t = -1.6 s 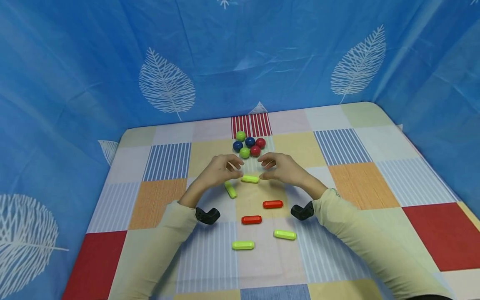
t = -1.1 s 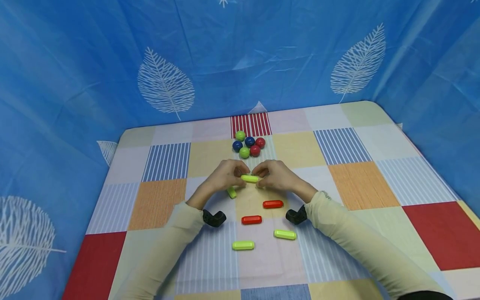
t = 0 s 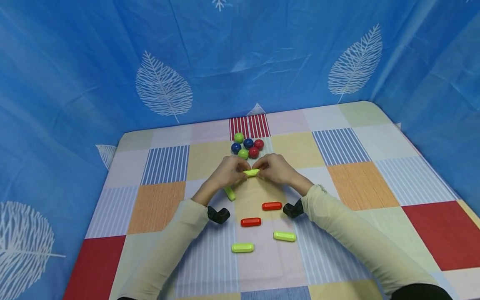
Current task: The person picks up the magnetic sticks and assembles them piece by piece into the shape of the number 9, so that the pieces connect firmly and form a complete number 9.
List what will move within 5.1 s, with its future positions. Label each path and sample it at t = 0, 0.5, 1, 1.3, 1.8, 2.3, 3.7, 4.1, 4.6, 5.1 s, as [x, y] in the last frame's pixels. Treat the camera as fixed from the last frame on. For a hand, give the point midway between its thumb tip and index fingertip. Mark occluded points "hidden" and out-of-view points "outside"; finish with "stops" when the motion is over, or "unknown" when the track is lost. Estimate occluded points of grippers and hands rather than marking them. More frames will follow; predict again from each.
red magnetic ball: [259, 144] [259, 144] [259, 144] [259, 144] [259, 144] [273, 147] [267, 171] stops
right hand: [257, 171] [258, 172] [264, 140] [263, 139] [259, 143] [274, 145] [267, 169] stops

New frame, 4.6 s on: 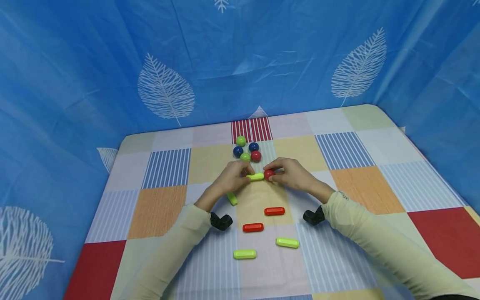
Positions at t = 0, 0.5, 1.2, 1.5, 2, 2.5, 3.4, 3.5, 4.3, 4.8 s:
blue magnetic ball: [238, 152] [238, 152] [238, 152] [238, 152] [239, 152] [239, 153] [226, 170] [227, 173] [239, 179] [241, 178]
left hand: [254, 177] [254, 177] [237, 143] [238, 142] [241, 148] [240, 151] [227, 169] [228, 172] [241, 179] [243, 178]

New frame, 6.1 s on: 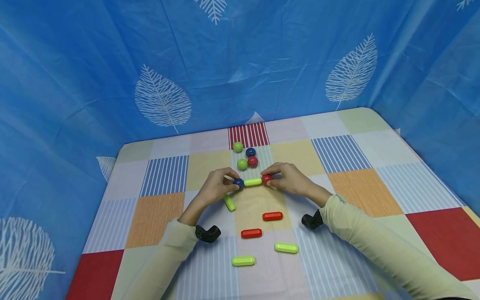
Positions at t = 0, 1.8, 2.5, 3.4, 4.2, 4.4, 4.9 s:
lime green magnetic stick: [229, 203] [229, 202] [231, 202] [230, 194] [235, 197] [236, 198] [239, 197]
left hand: [241, 183] [229, 201] [234, 205] [232, 194] [237, 194] [238, 191] [240, 187]

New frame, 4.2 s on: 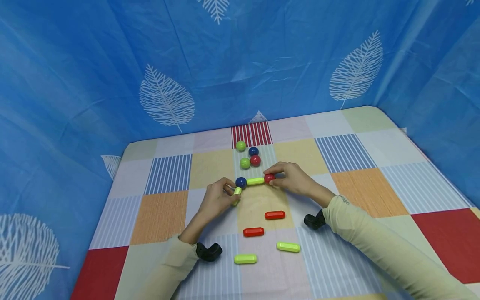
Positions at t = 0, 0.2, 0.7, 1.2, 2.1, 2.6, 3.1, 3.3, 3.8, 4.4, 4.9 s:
lime green magnetic ball: [241, 146] [241, 146] [241, 146] [241, 146] [241, 146] [241, 146] [242, 146] [242, 146] [242, 148] [230, 154] [221, 161]
left hand: [239, 193] [240, 190] [242, 186] [243, 188] [242, 187] [235, 154] [245, 143] [246, 144] [245, 147] [232, 151] [222, 159]

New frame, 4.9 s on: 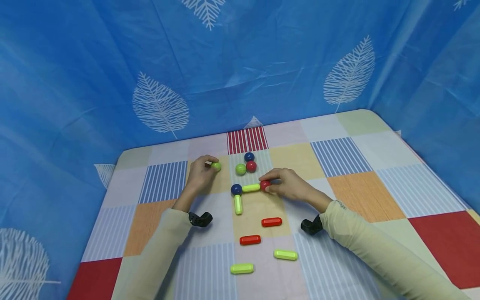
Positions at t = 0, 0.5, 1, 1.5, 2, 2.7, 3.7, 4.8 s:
lime green magnetic ball: [216, 167] [212, 179] [212, 194] [223, 212] [232, 221] [235, 219] stops
left hand: [217, 165] [215, 177] [216, 193] [227, 213] [236, 221] [240, 221] [240, 220] [243, 219]
right hand: [264, 185] [264, 185] [264, 185] [264, 184] [264, 184] [251, 180] [233, 187] [260, 185]

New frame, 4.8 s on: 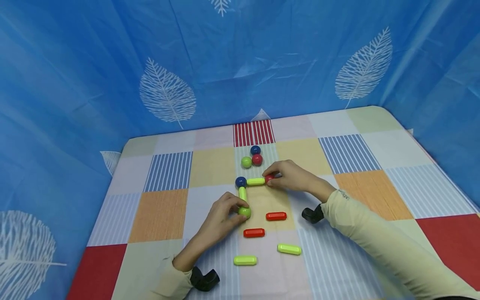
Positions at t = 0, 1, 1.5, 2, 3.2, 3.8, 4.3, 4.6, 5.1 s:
red magnetic stick: [276, 216] [276, 216] [276, 216] [276, 216] [275, 216] [261, 210] [260, 210] [261, 210] hidden
right hand: [267, 180] [267, 179] [266, 179] [282, 177] [274, 216] [261, 211] stops

